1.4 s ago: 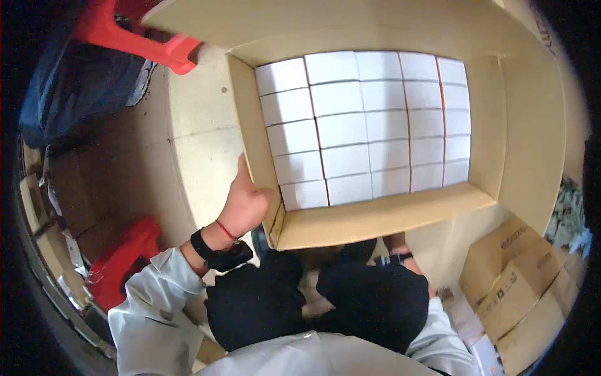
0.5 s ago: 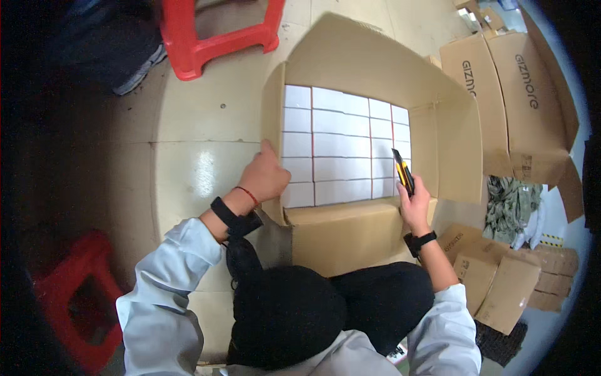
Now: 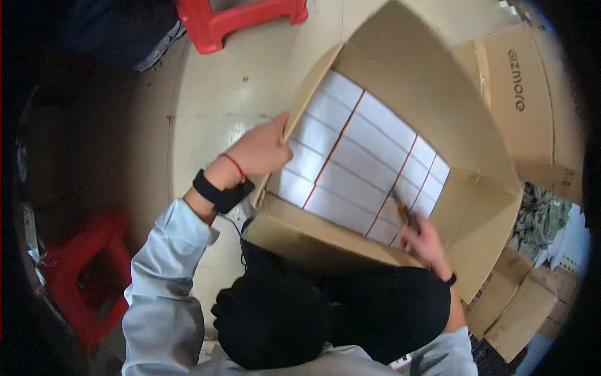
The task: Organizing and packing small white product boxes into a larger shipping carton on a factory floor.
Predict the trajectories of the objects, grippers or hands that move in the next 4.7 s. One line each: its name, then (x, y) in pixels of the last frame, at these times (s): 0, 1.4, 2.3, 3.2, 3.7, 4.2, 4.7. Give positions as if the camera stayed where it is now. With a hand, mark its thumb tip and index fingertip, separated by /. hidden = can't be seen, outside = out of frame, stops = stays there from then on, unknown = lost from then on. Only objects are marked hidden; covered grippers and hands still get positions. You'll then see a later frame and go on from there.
yellow and black utility knife: (407, 215) (357, 114) (333, 125) (324, 151) (324, 153) (312, 176) (307, 178)
right hand: (403, 229)/(406, 219) (371, 121)/(374, 119) (349, 135)/(351, 134) (337, 163)/(343, 159) (340, 167)/(340, 163) (335, 187)/(336, 185) (327, 190)/(328, 188)

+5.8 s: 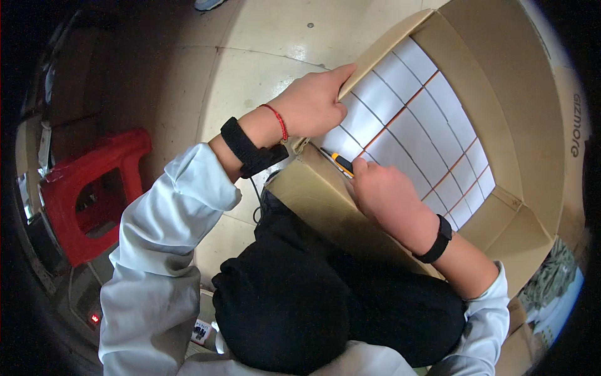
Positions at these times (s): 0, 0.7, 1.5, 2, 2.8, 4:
yellow and black utility knife: (345, 165) (339, 164) (348, 175) (364, 187) (374, 199) (394, 177)
left hand: (336, 106)/(353, 69) (336, 105)/(353, 67) (327, 149)/(330, 146) (316, 144)/(310, 140) (347, 167)/(360, 161) (361, 141)/(372, 141)
right hand: (361, 182)/(366, 177) (354, 177)/(359, 169) (356, 184)/(361, 182) (384, 206)/(382, 196) (387, 216)/(390, 204) (407, 194)/(408, 190)

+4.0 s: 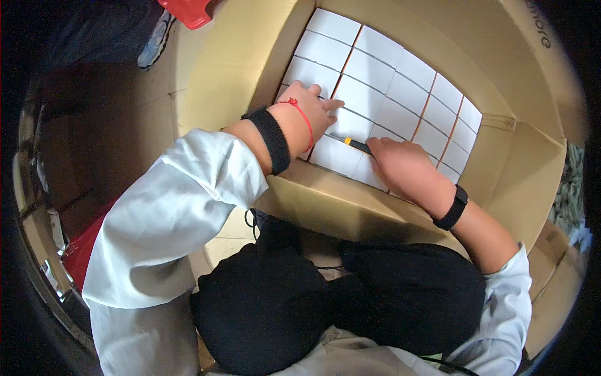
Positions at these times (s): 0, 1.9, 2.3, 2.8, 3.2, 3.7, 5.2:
yellow and black utility knife: (360, 146) (356, 153) (372, 159) (379, 118) (367, 114) (357, 118) (384, 161)
left hand: (313, 125)/(327, 121) (303, 131)/(327, 122) (302, 131)/(328, 120) (311, 137)/(327, 116) (313, 137)/(330, 115) (309, 147)/(332, 131) (313, 142)/(330, 130)
right hand: (379, 158)/(380, 154) (376, 172)/(377, 166) (388, 175)/(389, 172) (392, 132)/(390, 119) (362, 141)/(372, 116) (356, 144)/(364, 116) (393, 172)/(394, 158)

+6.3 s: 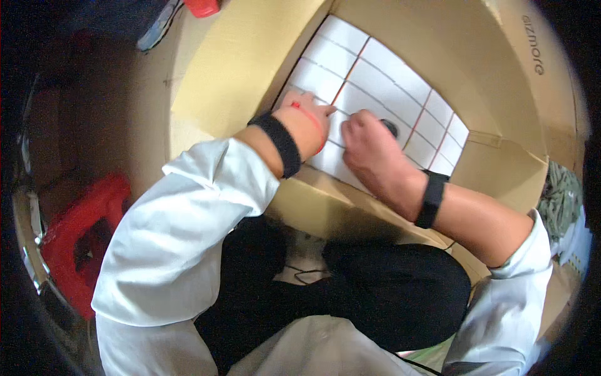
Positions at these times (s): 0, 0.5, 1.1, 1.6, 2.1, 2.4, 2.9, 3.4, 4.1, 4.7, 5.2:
yellow and black utility knife: (387, 128) (311, 121) (355, 148) (354, 149) (352, 149) hidden hidden hidden (395, 138) (373, 127) (389, 139)
left hand: (305, 136)/(317, 124) (282, 112)/(299, 105) (313, 105)/(323, 104) (302, 108)/(323, 114) (297, 108)/(325, 115) (298, 108)/(330, 116) (301, 108)/(329, 115) (300, 108)/(328, 116) (294, 106)/(322, 107) (312, 126)/(330, 110) (312, 116)/(330, 104)
right hand: (357, 151)/(363, 147) (311, 141)/(317, 128) (374, 147)/(376, 145) (359, 141)/(365, 142) (365, 140)/(370, 140) (361, 139)/(366, 140) (359, 135)/(363, 135) (357, 134)/(363, 136) (406, 132)/(415, 131) (380, 129)/(385, 138) (393, 137)/(406, 144)

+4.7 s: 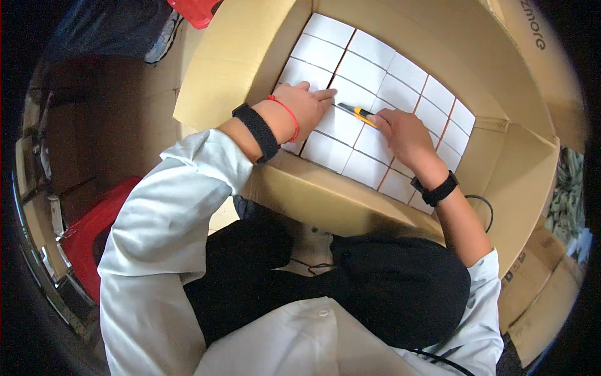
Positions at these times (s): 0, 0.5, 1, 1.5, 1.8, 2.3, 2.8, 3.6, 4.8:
yellow and black utility knife: (367, 117) (384, 127) (374, 88) (387, 89) (389, 64) (385, 62) (420, 81) (444, 99) (427, 109)
left hand: (306, 120)/(325, 102) (305, 110)/(325, 97) (316, 88)/(339, 69) (317, 78)/(340, 64) (328, 61)/(349, 46) (326, 64)/(347, 47) (359, 70)/(388, 60) (363, 79)/(387, 69) (362, 89)/(381, 88)
right hand: (373, 117)/(382, 127) (387, 125)/(404, 132) (379, 94)/(390, 100) (395, 92)/(408, 100) (394, 66)/(402, 74) (389, 67)/(400, 74) (426, 85)/(434, 91) (449, 105)/(456, 108) (437, 117)/(444, 123)

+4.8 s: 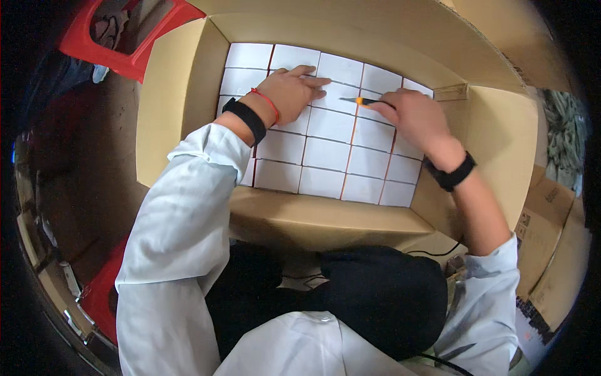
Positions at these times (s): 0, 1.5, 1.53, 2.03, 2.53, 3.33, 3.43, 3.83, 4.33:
yellow and black utility knife: (369, 102) (390, 123) (388, 124) (355, 137) (349, 140) (345, 172) (343, 172) (339, 173) (342, 198)
left hand: (299, 102)/(319, 94) (297, 104)/(321, 91) (298, 104)/(321, 91) (299, 124)/(323, 122) (298, 122)/(324, 123) (307, 149)/(324, 126) (307, 148)/(324, 126) (307, 148)/(324, 126) (310, 167)/(324, 129)
right hand: (380, 107)/(393, 109) (396, 130)/(406, 129) (393, 130)/(404, 130) (367, 142)/(376, 136) (354, 149)/(368, 146) (350, 180)/(364, 175) (348, 180)/(363, 176) (345, 180)/(358, 175) (350, 202)/(363, 197)

